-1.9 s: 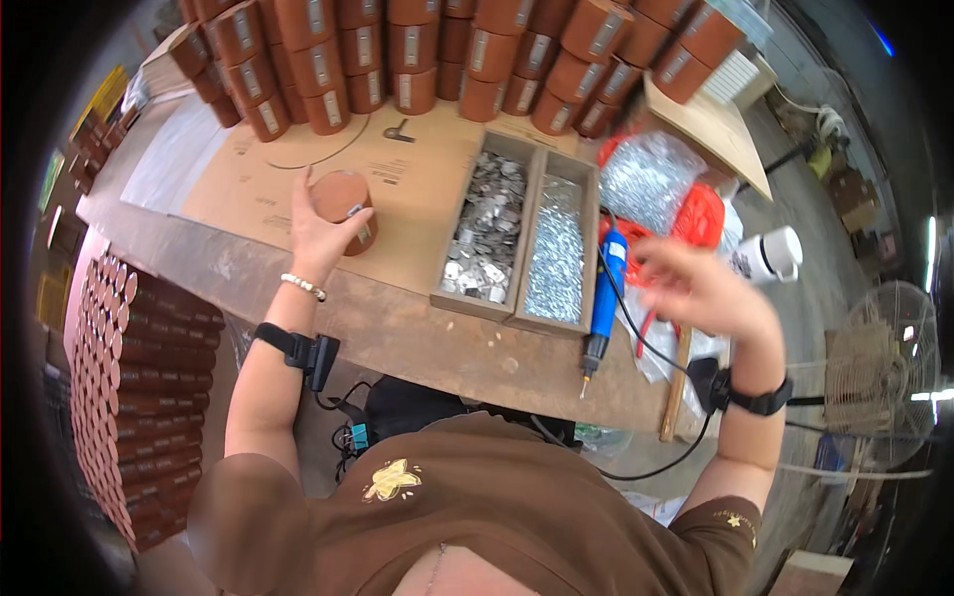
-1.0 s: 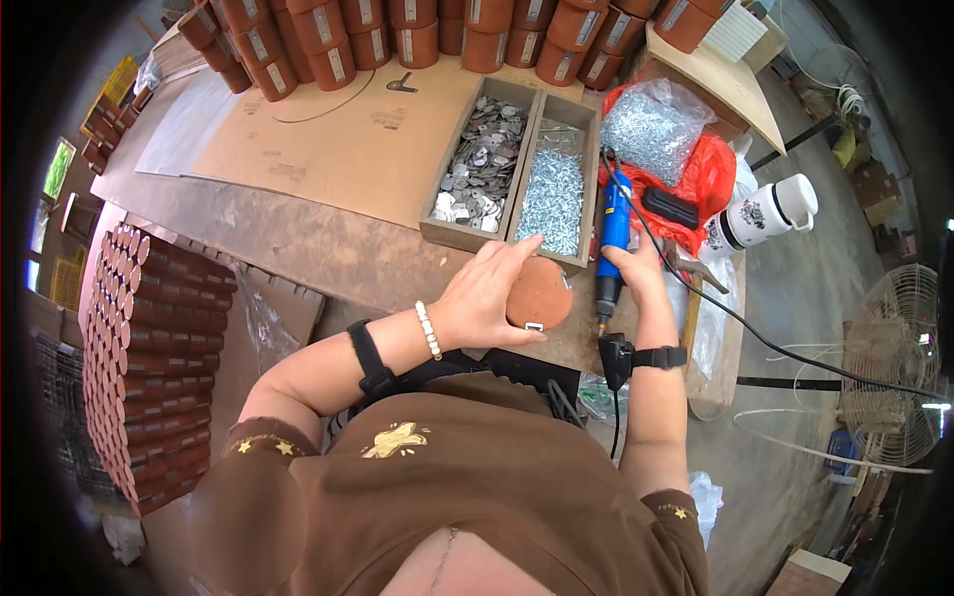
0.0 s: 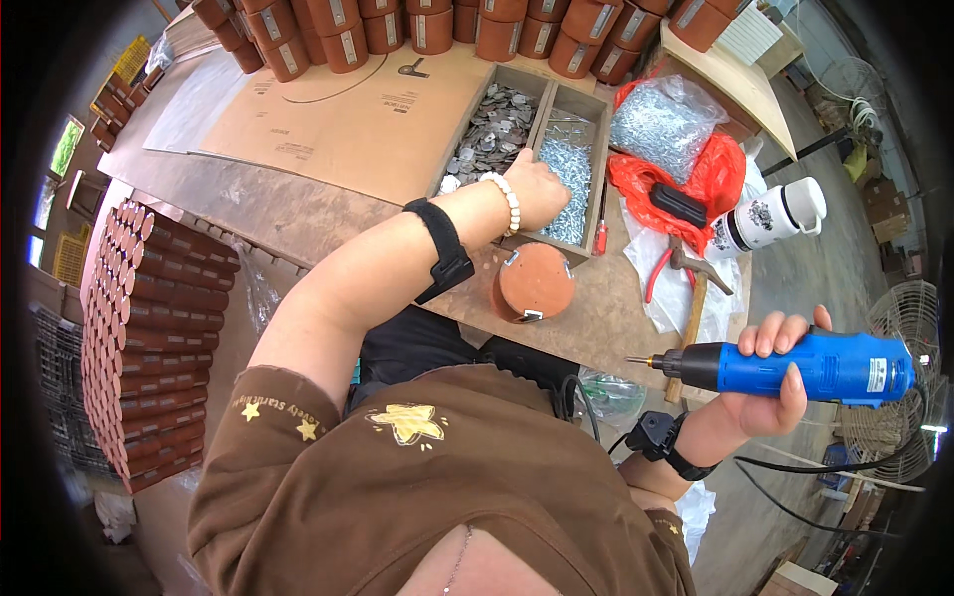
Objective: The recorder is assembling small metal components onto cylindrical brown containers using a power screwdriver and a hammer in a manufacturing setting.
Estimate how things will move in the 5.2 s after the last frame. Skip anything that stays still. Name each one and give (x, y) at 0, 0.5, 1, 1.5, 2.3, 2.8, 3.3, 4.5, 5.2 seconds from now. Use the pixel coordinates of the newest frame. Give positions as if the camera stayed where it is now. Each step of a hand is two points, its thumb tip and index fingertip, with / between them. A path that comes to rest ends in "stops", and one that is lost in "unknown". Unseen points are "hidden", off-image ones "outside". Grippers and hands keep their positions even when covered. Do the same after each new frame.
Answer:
blue power screwdriver: (783, 368) (809, 395) (789, 379) (756, 359) (746, 373) (753, 346) (755, 354) (728, 352) (716, 346)
small silver screw: hidden hidden (577, 266) (556, 300) (554, 311) (577, 292) (583, 302) (547, 298) (537, 298)
left hand: (543, 213)/(545, 205) (548, 211)/(550, 207) (563, 273)/(565, 260) (555, 310)/(552, 304) (546, 317)/(545, 312) (491, 175)/(498, 158) (466, 160)/(468, 151) (523, 320)/(533, 298) (527, 318)/(531, 301)
right hand: (794, 376)/(823, 299) (806, 406)/(847, 331) (817, 395)/(844, 323) (794, 380)/(821, 299) (750, 412)/(815, 303) (781, 371)/(813, 292) (783, 378)/(814, 301) (734, 351)/(780, 278) (704, 352)/(760, 281)

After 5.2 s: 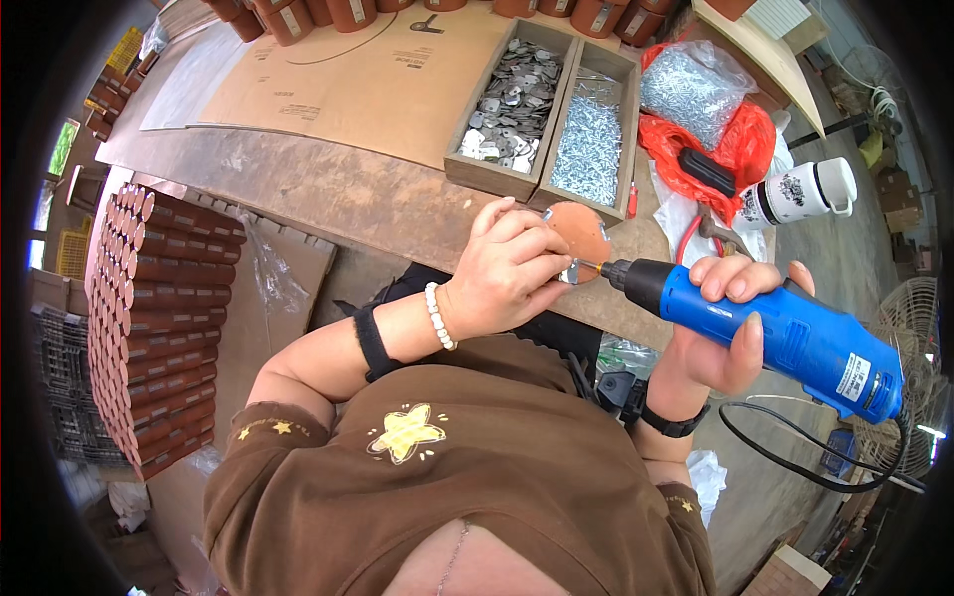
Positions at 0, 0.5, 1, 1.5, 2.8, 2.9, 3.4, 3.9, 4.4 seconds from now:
blue power screwdriver: (768, 325) (776, 325) (777, 327) (781, 321) (780, 295) (780, 294) (774, 267) (776, 244) (775, 249)
right hand: (757, 330)/(808, 259) (738, 323)/(804, 242) (729, 313)/(793, 230) (732, 302)/(795, 224) (684, 259)/(769, 203) (682, 259)/(764, 203) (669, 238)/(734, 174) (667, 220)/(724, 164) (666, 228)/(721, 169)

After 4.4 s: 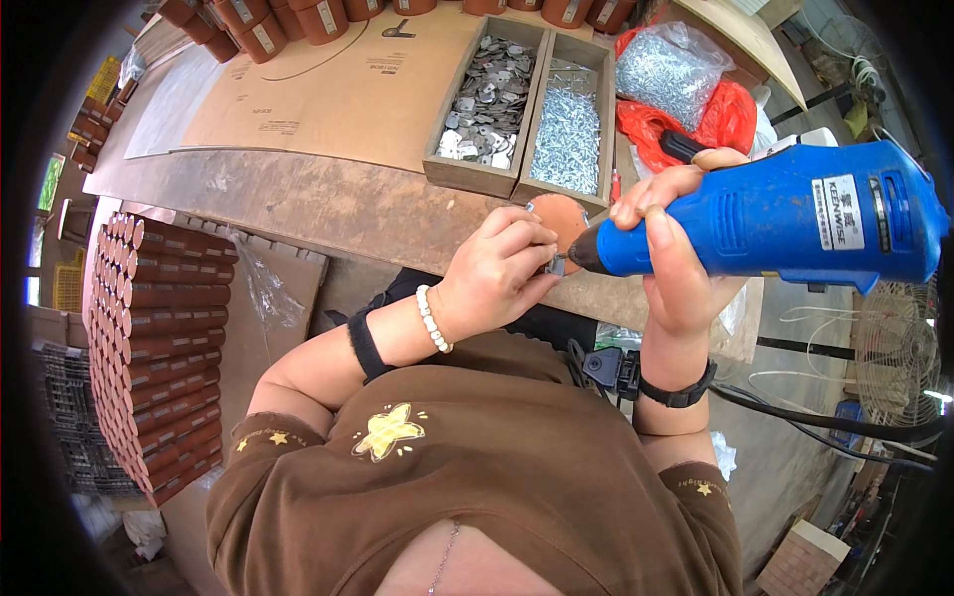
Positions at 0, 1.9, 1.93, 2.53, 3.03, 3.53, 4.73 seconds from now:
blue power screwdriver: (760, 222) (786, 297) (786, 297) (788, 304) (792, 317) (794, 315) (788, 324)
small flat metal plate: (556, 265) (538, 258) stops
small silver screw: hidden hidden hidden hidden hidden (559, 148) (588, 236)
left hand: (547, 280)/(553, 252) (553, 159)/(554, 153) (552, 160)/(553, 152) (556, 157)/(560, 150) (577, 150)/(571, 142) (552, 145)/(547, 144) (571, 245)/(584, 222)
right hand: (646, 211)/(698, 146) (785, 289)/(818, 230) (783, 289)/(817, 229) (784, 298)/(823, 236) (793, 311)/(831, 249) (797, 311)/(833, 250) (808, 341)/(853, 257)

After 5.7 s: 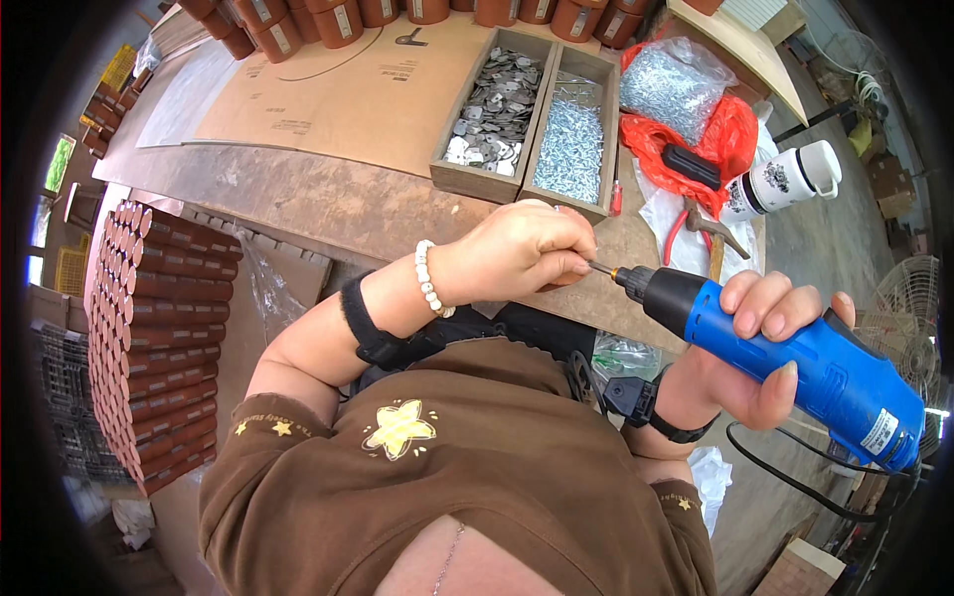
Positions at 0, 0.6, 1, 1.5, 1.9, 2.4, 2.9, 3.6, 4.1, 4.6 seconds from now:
brown cylindrical container: (558, 250) (558, 250) (563, 250) (548, 245) (544, 232) stops
blue power screwdriver: (781, 352) (780, 342) (783, 343) (787, 335) (786, 329) (787, 333) (789, 334) (789, 341) (784, 342) (780, 337)
small silver screw: (590, 264) (600, 251) (605, 245) (609, 250) (609, 254) (616, 254) (609, 258) (613, 263) (607, 267) (595, 267)
small flat metal plate: hidden hidden hidden hidden hidden hidden (521, 116) (509, 136) (552, 267) (545, 260)
left hand: (579, 268)/(586, 260) (588, 297)/(606, 197) (561, 281)/(585, 206) (534, 270)/(597, 233) (512, 107)/(515, 97) (521, 106)/(521, 103) (520, 111)/(516, 109) (505, 136)/(500, 132) (542, 265)/(559, 259) (518, 246)/(541, 233)
right hand: (792, 388)/(858, 288) (798, 358)/(846, 286) (806, 363)/(850, 293) (802, 346)/(841, 283) (796, 341)/(832, 278) (799, 343)/(836, 286) (799, 340)/(833, 283) (805, 351)/(835, 293) (801, 347)/(831, 285) (795, 340)/(828, 277)

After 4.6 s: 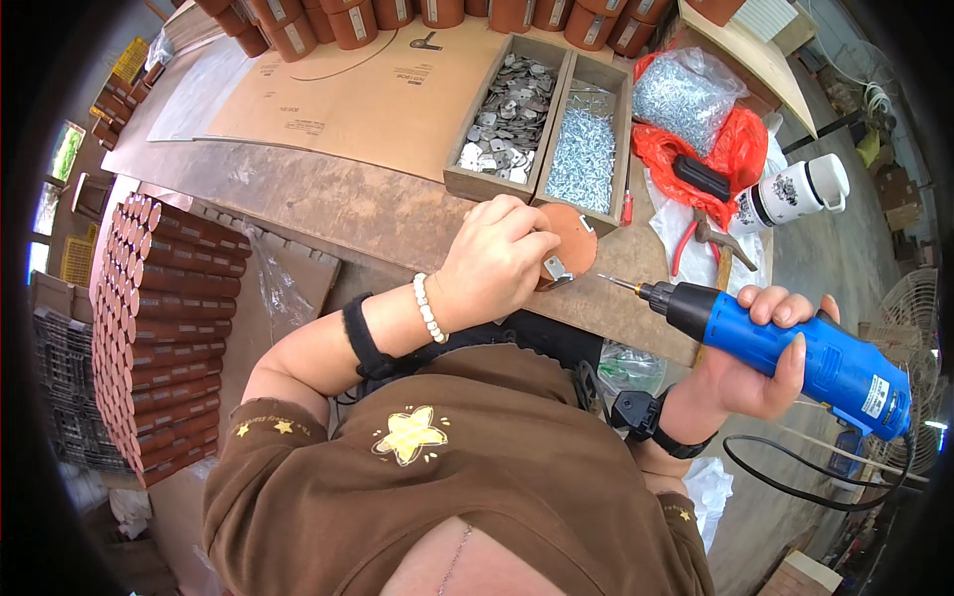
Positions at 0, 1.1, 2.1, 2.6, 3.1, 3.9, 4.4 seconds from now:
blue power screwdriver: (784, 350) (765, 317) (764, 251) (760, 219) (756, 212) (747, 209) (748, 205)
small silver screw: (605, 277) (572, 272) (572, 262) hidden hidden hidden hidden
left hand: (530, 254)/(553, 241) (552, 283)/(561, 260) stops
right hand: (799, 354)/(833, 292) (733, 296)/(795, 231) (653, 229)/(717, 163) (637, 206)/(695, 146) (638, 207)/(687, 147) (632, 211)/(678, 147) (639, 216)/(684, 134)

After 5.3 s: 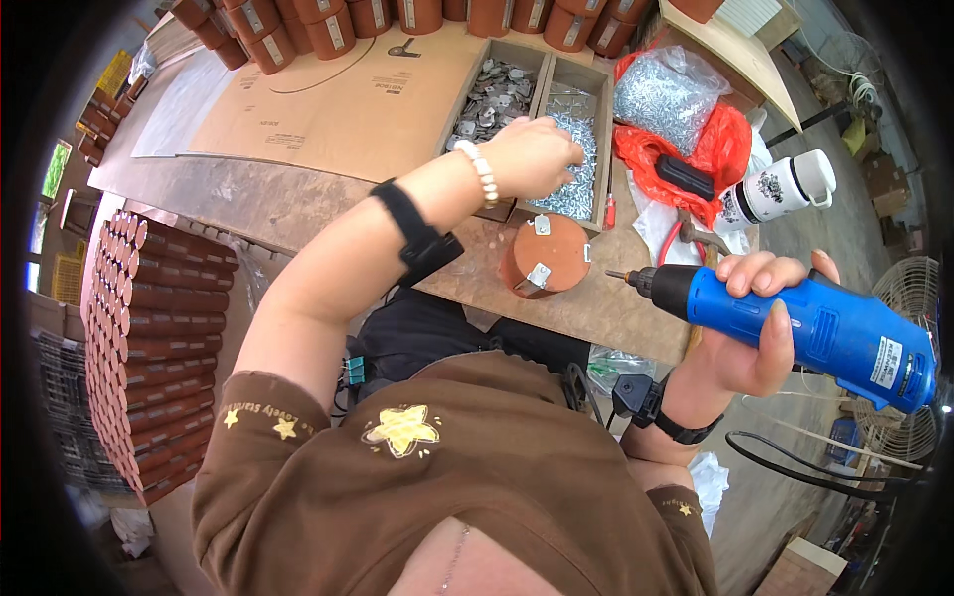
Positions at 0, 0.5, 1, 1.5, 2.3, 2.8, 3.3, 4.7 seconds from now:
blue power screwdriver: (786, 322) (788, 323) (787, 330) (782, 334) (772, 368) (770, 377) (781, 372) (789, 369)
small flat metal plate: (538, 276) (538, 276) (538, 276) (538, 276) hidden hidden (550, 272) (522, 248)
small silver screw: hidden hidden hidden (589, 226) (575, 269) (589, 285) (598, 264) (613, 278)
left hand: (573, 186)/(574, 167) (547, 178)/(551, 167) (559, 174)/(560, 167) (565, 226)/(576, 216) (562, 263)/(570, 273) (584, 274)/(581, 299) (571, 284)/(564, 203) (468, 133)/(474, 119)
right hand: (780, 319)/(827, 247) (783, 320)/(825, 252) (787, 329)/(826, 261) (820, 364)/(856, 281) (813, 426)/(874, 313) (792, 430)/(868, 318) (809, 411)/(864, 326) (809, 392)/(851, 322)

